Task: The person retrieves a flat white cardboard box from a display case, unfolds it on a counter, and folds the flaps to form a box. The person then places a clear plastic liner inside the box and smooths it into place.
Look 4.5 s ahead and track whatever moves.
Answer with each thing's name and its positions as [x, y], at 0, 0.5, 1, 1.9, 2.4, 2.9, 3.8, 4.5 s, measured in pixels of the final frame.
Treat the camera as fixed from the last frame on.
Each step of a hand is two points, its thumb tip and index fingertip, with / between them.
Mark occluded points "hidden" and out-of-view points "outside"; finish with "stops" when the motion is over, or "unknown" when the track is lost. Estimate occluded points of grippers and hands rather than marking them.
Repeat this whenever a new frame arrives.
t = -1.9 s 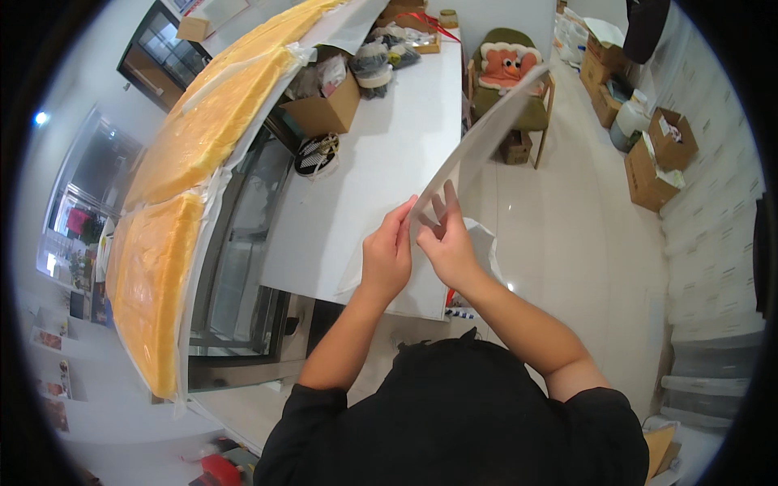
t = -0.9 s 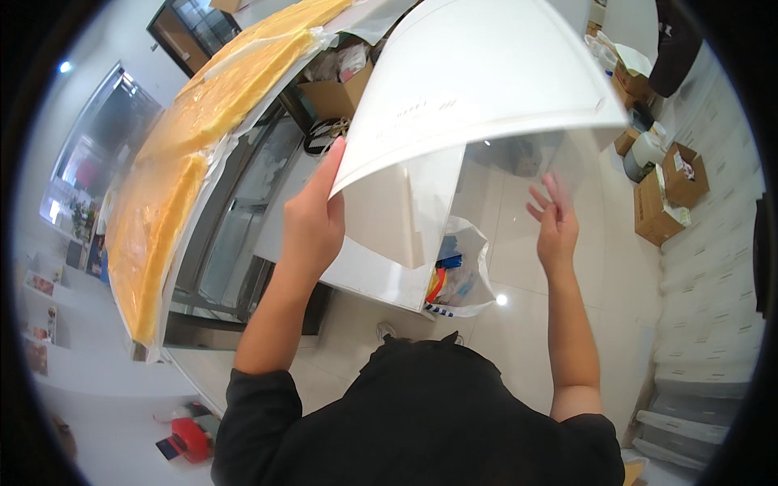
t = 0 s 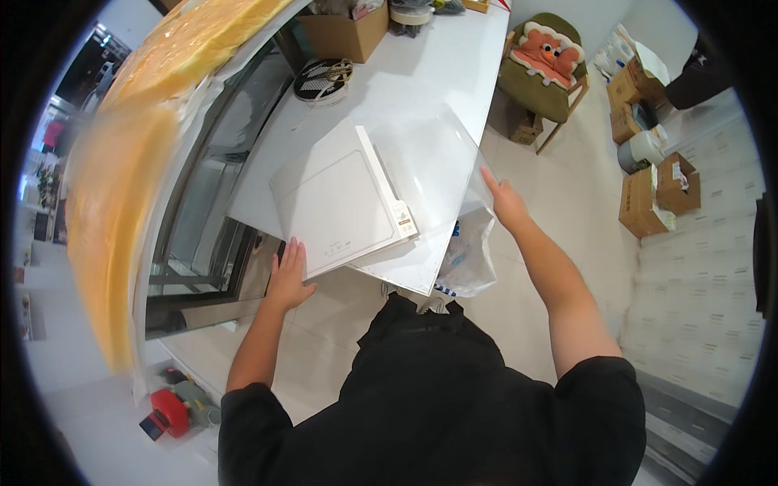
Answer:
white cardboard box with clear plastic panels: [377, 194] [385, 173] [391, 181] [392, 172] [394, 177] [392, 179] [392, 180] [385, 182]
left hand: [309, 279]/[300, 245] [389, 180]/[375, 154] unknown
right hand: [500, 197]/[482, 169] [489, 173]/[469, 146] [478, 130]/[475, 130] [406, 121]/[395, 100] [447, 131]/[431, 110] [453, 130]/[436, 108] [384, 112]/[372, 95] [372, 207]/[348, 188]

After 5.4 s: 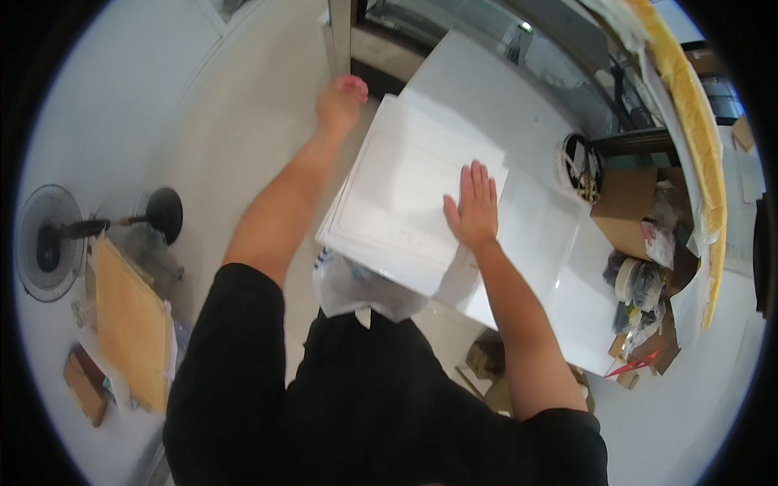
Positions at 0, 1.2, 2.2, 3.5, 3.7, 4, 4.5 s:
white cardboard box with clear plastic panels: [450, 209] [465, 216] [462, 204] [500, 219] [500, 220] [508, 258] [491, 224]
left hand: [361, 88]/[362, 87] [388, 189]/[374, 153] [360, 122]/[359, 125] [448, 76]/[456, 73] [496, 140]/[488, 86] [415, 336]/[431, 327] [331, 188]/[356, 171]
right hand: [448, 197]/[468, 168] [460, 201]/[487, 179] [549, 259]/[551, 257] [551, 295]/[555, 284] [529, 305]/[547, 287] [553, 326]/[573, 297] [559, 256]/[573, 258]

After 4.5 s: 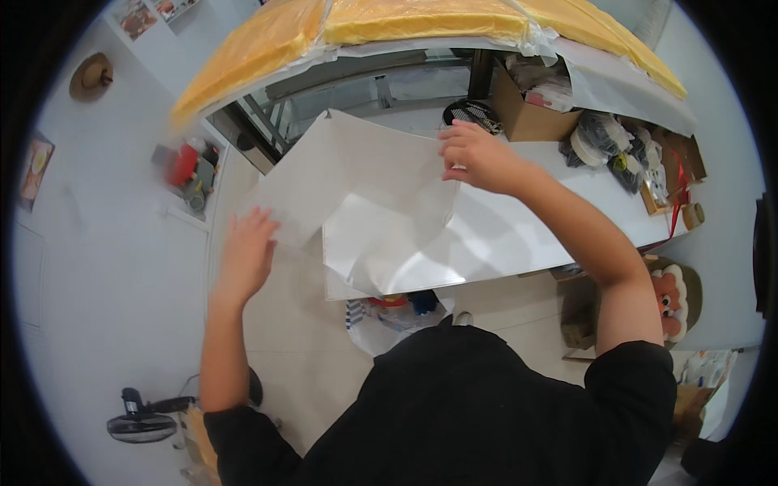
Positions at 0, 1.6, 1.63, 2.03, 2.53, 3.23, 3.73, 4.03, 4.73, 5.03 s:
white cardboard box with clear plastic panels: [365, 200] [307, 241] [308, 241] [311, 244] [313, 240] [306, 229] [310, 225] [330, 232] [427, 207] [429, 197]
clear protective plastic film: hidden hidden hidden hidden hidden [287, 270] [298, 252] [280, 234] [227, 241] [271, 290]
left hand: [279, 242]/[282, 226] [308, 210]/[310, 217] [308, 209]/[311, 217] [315, 214]/[318, 219] [310, 217]/[315, 214] [316, 215]/[305, 215] [259, 222]/[260, 227] [225, 181]/[219, 184] [123, 198]/[123, 202] [217, 242]/[200, 254]
right hand: [447, 180]/[453, 171] [334, 209]/[334, 208] [335, 210]/[335, 208] [336, 212]/[336, 210] [338, 212]/[338, 211] [333, 221]/[326, 217] [335, 188]/[336, 188] [321, 170]/[327, 171] [538, 104]/[539, 110] [528, 131]/[536, 124]

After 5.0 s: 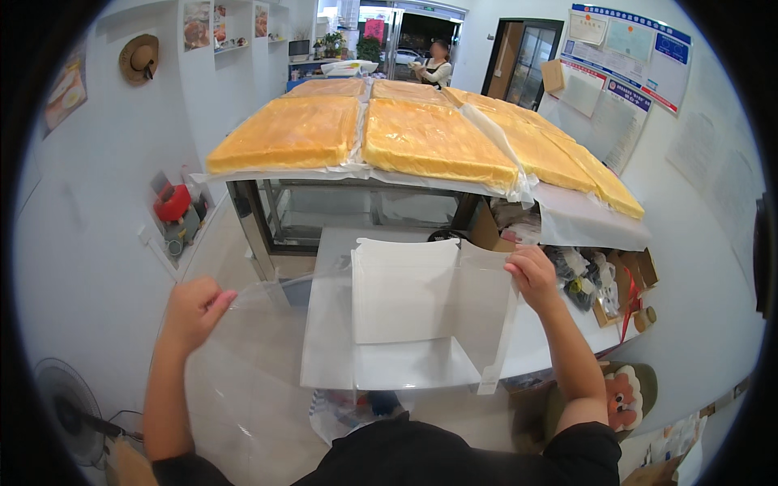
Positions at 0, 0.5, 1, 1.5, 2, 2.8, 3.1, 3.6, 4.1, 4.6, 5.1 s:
white cardboard box with clear plastic panels: [419, 310] [425, 304] [410, 288] [399, 287] [398, 286] [399, 297] [395, 294] [398, 300] [391, 296] [390, 288] [388, 287]
clear protective plastic film: [274, 358] [311, 353] [313, 330] [335, 340] [329, 320] [338, 329] [345, 336] [355, 325] [363, 364] [377, 361] [377, 361]
left hand: [236, 300]/[213, 304] [289, 342]/[285, 341] [271, 322]/[283, 321] [311, 326]/[328, 327] [296, 304]/[314, 306] [302, 296]/[320, 305] [299, 307]/[318, 315] [316, 319]/[320, 294] [401, 300]/[399, 290] [405, 294]/[403, 274] [403, 281]/[399, 280]
right hand: [503, 266]/[511, 260] [521, 247]/[522, 247] [491, 267]/[494, 264] [380, 304]/[386, 278] [402, 293]/[409, 281] [420, 287]/[421, 284] [429, 285]/[432, 290] [422, 298]/[425, 299] [418, 303]/[415, 302] [419, 295]/[413, 293] [415, 297]/[409, 301]

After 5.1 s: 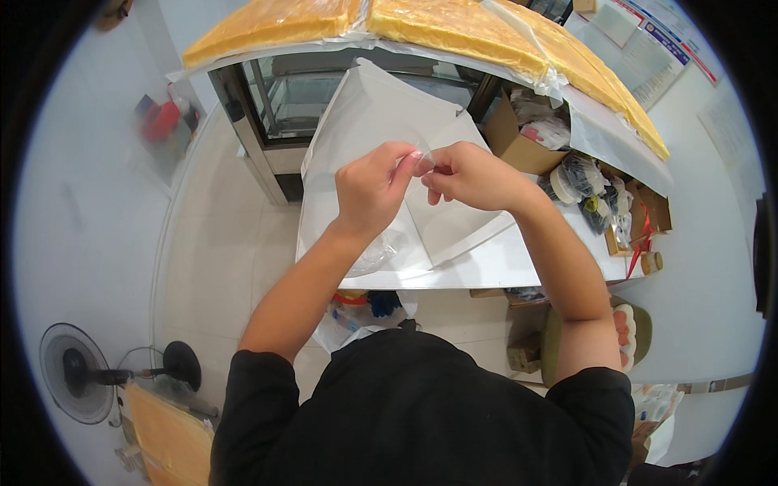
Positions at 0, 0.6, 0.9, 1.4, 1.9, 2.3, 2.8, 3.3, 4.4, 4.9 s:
white cardboard box with clear plastic panels: [395, 164] [398, 166] [398, 171] [397, 173] [411, 172] [413, 171] [388, 183] [390, 191] [458, 188] [452, 192]
clear protective plastic film: [374, 253] [374, 253] [374, 253] [374, 253] [374, 253] [377, 211] [311, 211] [218, 159] [236, 262] [320, 257]
left hand: [414, 157]/[409, 155] [409, 159]/[404, 157] [400, 159]/[396, 152] [396, 158]/[388, 155] [357, 145]/[340, 138] [386, 239]/[366, 227] [280, 202]/[285, 205] [177, 164]/[181, 161] [193, 261]/[199, 250] [329, 273]/[302, 250]
right hand: [428, 178]/[420, 184] [425, 158]/[420, 176] [425, 172]/[412, 182] [420, 182]/[413, 187] [455, 169]/[457, 173] [450, 154]/[455, 158] [457, 168]/[459, 165] [502, 166]/[505, 166] [388, 209]/[391, 171] [322, 259]/[311, 234]

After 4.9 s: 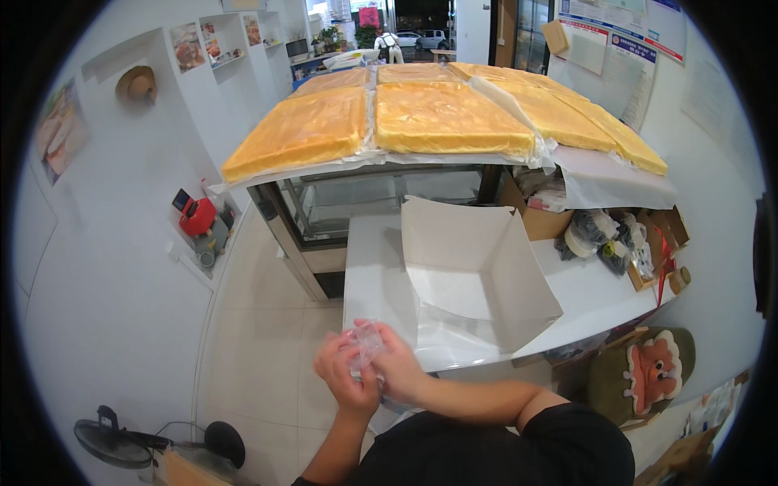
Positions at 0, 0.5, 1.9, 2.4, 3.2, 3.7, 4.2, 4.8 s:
white cardboard box with clear plastic panels: [472, 279] [472, 279] [472, 279] [469, 273] [442, 280] [457, 279] [464, 275] [444, 268]
clear protective plastic film: [363, 350] [346, 360] hidden hidden hidden hidden hidden hidden
left hand: [372, 362]/[348, 344] [332, 368]/[326, 333] [408, 391]/[398, 375] [442, 318]/[448, 306] [354, 272]/[368, 249] [390, 279]/[402, 260] [434, 290]/[442, 274] [403, 299]/[409, 297]
right hand: [366, 351]/[354, 331] [349, 360]/[341, 323] [511, 364]/[493, 335] [488, 320]/[482, 308] [519, 280]/[513, 268] [551, 280]/[545, 254] [560, 287]/[551, 257] [519, 280]/[512, 275]

